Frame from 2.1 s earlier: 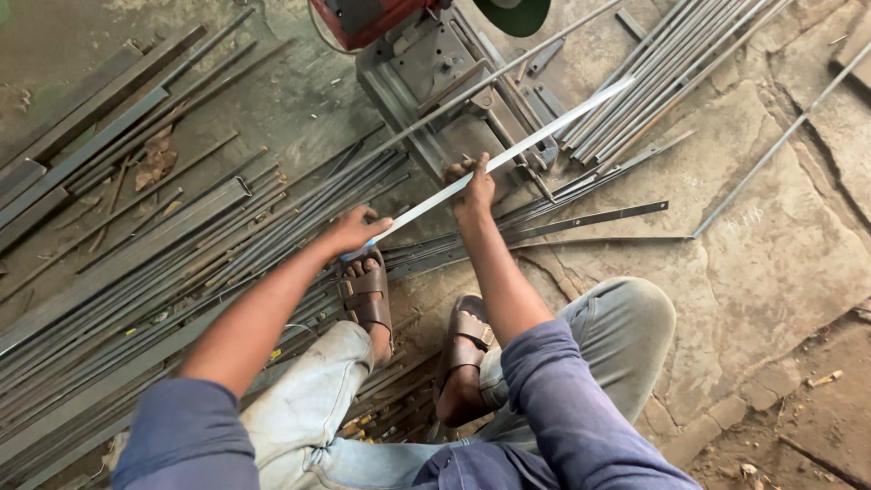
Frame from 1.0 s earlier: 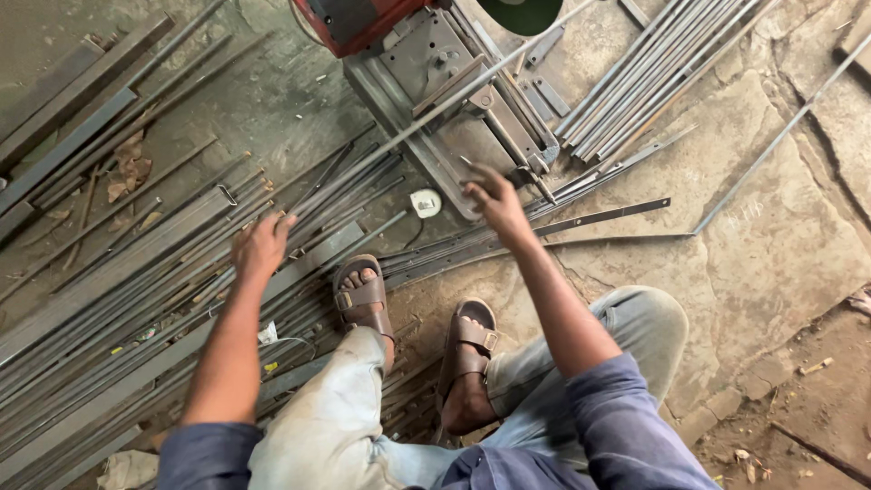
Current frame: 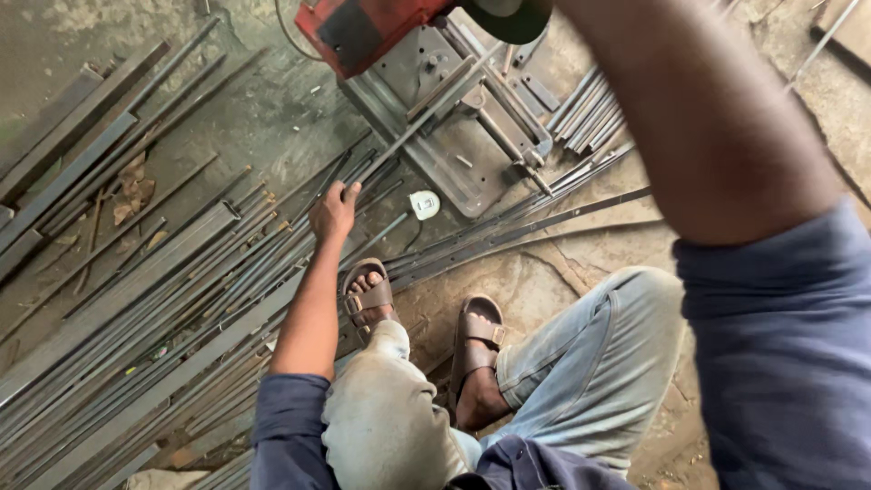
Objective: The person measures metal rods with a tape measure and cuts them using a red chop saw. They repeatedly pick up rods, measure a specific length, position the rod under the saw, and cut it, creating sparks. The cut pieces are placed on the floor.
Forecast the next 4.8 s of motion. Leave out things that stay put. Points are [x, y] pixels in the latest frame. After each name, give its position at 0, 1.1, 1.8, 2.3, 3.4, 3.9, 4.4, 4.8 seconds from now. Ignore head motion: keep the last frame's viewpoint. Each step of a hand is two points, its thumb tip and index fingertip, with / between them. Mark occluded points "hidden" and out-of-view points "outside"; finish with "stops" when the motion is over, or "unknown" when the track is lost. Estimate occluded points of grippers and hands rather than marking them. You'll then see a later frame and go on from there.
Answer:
red chop saw: hidden [424, 117] [435, 112] [420, 162] [420, 127] [444, 107] [435, 22] outside
long steel rod: [388, 152] [377, 172] [358, 198] [390, 216] [378, 191] [385, 183] [337, 227] hidden
left hand: [358, 184]/[344, 194] [366, 179]/[356, 186] [353, 215]/[357, 209] [378, 222]/[373, 228] [374, 199]/[366, 210] [379, 200]/[359, 206] [306, 256]/[293, 256] [305, 271]/[292, 269]

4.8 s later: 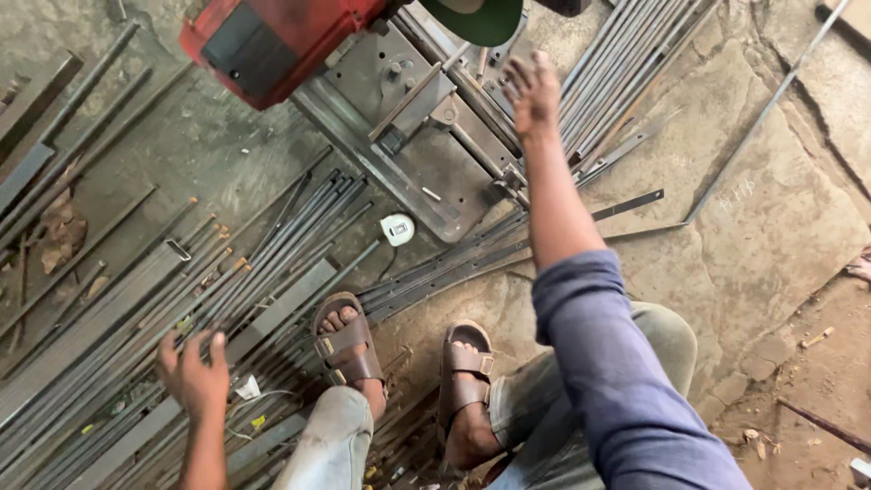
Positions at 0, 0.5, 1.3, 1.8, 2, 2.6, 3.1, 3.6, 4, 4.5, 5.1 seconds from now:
short cut steel rod: [483, 57] [484, 64] [615, 145] [592, 152] [583, 150] [604, 95] [605, 96] [615, 107] [615, 107] hidden hidden
bunch of short steel rods: [629, 75] [629, 75] [629, 75] [629, 75] [629, 75] [629, 75] [629, 75] [594, 114] [594, 115] [596, 111] [603, 105]
left hand: [222, 340]/[207, 339] [216, 365]/[200, 367] [183, 349]/[160, 344] [277, 132]/[159, 1] [301, 114]/[192, 8] [305, 117]/outside [307, 114]/outside [308, 116]/[228, 12] [314, 114]/[229, 10] [331, 117]/[244, 8] [327, 114]/[235, 6]
right hand: [544, 56]/[537, 52] [498, 37]/[500, 34] [576, 191]/[561, 171] [537, 215]/[517, 188] [532, 197]/[526, 182] [546, 157]/[556, 124] [564, 151]/[559, 127] [565, 157]/[542, 128] [564, 163]/[545, 139] [551, 166]/[531, 133] [559, 153]/[545, 133]

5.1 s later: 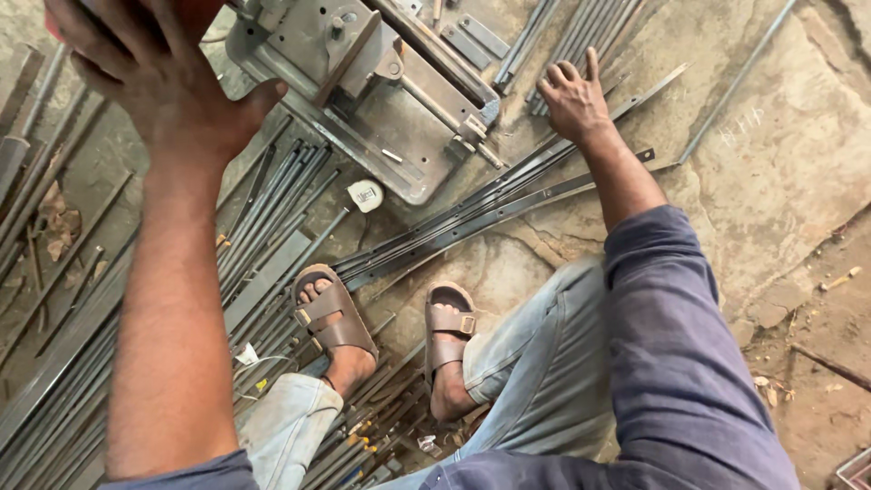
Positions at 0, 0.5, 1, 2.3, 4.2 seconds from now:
thin grey steel rod: [739, 79] [739, 79] [739, 79] [758, 26] hidden
bunch of short steel rods: [592, 35] [589, 36] [598, 39] [584, 13] [584, 13]
left hand: [266, 90]/outside [271, 90]/outside [265, 107]/outside [254, 89]/outside [234, 138]/[207, 135]
right hand: [558, 100]/[540, 78] [535, 97]/[508, 61] [530, 86]/[509, 69] [674, 123]/[693, 122] [398, 156]/[396, 137]

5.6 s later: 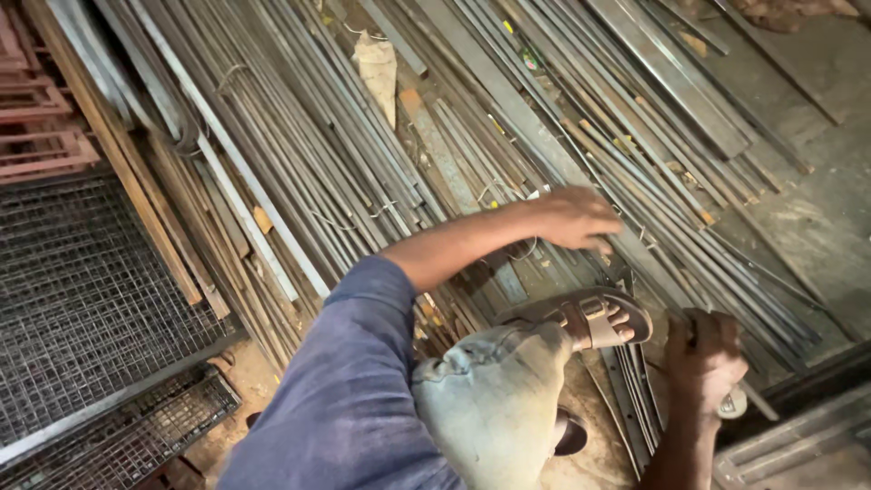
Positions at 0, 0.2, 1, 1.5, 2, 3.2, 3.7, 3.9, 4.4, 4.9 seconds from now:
long steel rod: [653, 279] [647, 278] [676, 295] [653, 168] [691, 264] hidden hidden hidden hidden hidden
long steel rod: hidden hidden hidden hidden hidden [336, 188] [368, 200] [363, 202] [351, 181] [550, 244]
left hand: [606, 249]/[611, 232] [563, 188]/[565, 167] [583, 180]/[579, 145] [448, 92]/[444, 78] [367, 146]/[366, 143] [340, 151]/[338, 145] [372, 160]/[341, 168] [364, 166]/[350, 178] [315, 127]/[347, 136] [571, 241]/[583, 258]
right hand: [674, 314]/[687, 316] [696, 338]/[705, 340] [732, 376]/[742, 378] [718, 239]/[728, 239] [761, 348]/[771, 337] [657, 405]/[662, 397] unknown

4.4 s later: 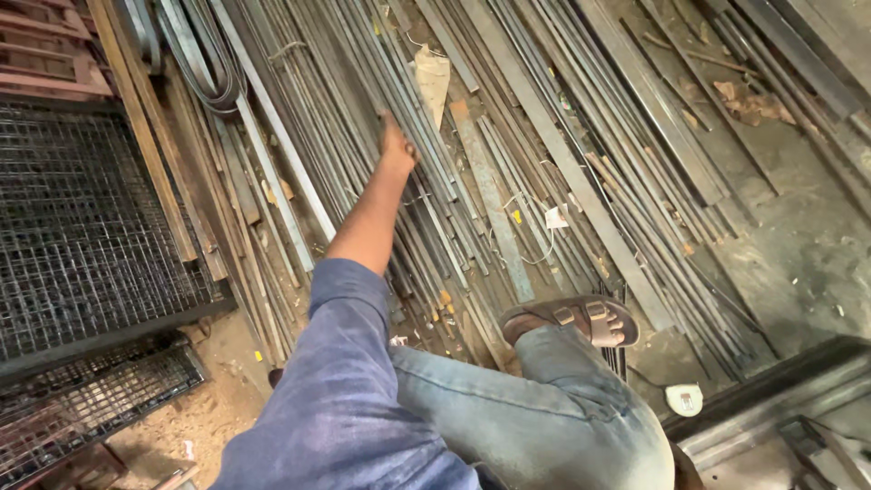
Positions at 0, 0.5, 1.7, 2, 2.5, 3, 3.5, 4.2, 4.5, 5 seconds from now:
white tape measure: [685, 399] [685, 399] [685, 399] [685, 399] [685, 399] [685, 399] [685, 399] [685, 399] [685, 399] [735, 406]
long steel rod: [408, 157] [592, 248] [708, 421] outside [779, 431] outside outside outside outside outside
left hand: [388, 98]/[413, 113] [611, 248]/[618, 266] [680, 396]/[672, 432] [683, 432]/[674, 452] [590, 204]/[622, 172] [661, 229]/[649, 202] [799, 419]/[819, 402] [731, 270]/[714, 232] [771, 356]/[752, 318] [760, 332]/[793, 307]
right hand: [669, 424]/[665, 416] [678, 422]/[674, 414] [626, 401]/[647, 427] [653, 339]/[650, 330] [783, 460]/[773, 460] outside outside outside outside [736, 451]/[793, 474]

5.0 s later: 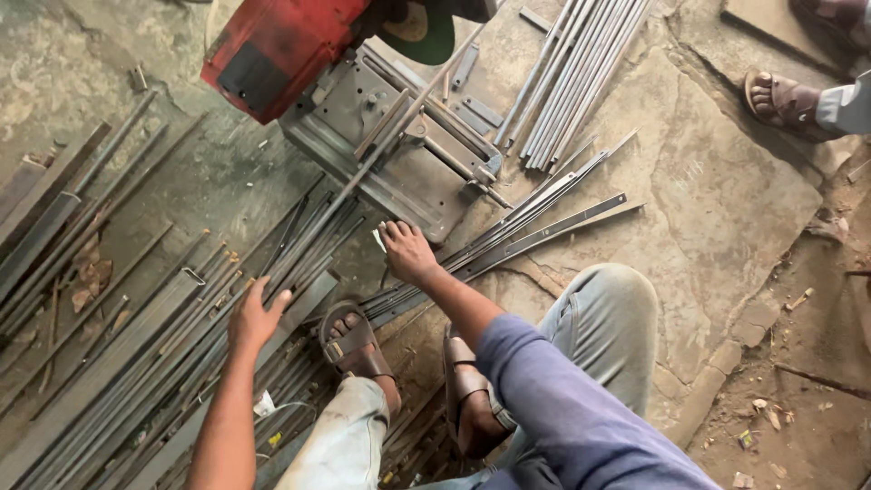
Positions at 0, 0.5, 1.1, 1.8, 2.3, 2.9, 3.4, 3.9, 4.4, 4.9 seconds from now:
white tape measure: [381, 240] [376, 231] [364, 233] [344, 236] [259, 259] [291, 245] [186, 326] [260, 291] [342, 256] [349, 257]
long steel rod: [361, 174] [395, 147] stops
left hand: [288, 293]/[265, 276] [277, 302]/[250, 275] [361, 299]/[391, 249] [386, 279]/[370, 208] [288, 272]/[279, 257] [326, 254]/[305, 236] [222, 321]/[208, 299] [281, 285]/[272, 284] [364, 244]/[350, 251] [370, 243]/[356, 251]
right hand: [388, 261]/[379, 228] [386, 252]/[378, 230] [343, 252]/[335, 242] [374, 241]/[372, 241] [489, 119]/[488, 127] [346, 223]/[339, 232] [569, 93]/[560, 92] [522, 59]/[512, 63] [479, 80]/[476, 74] [479, 81]/[478, 73]

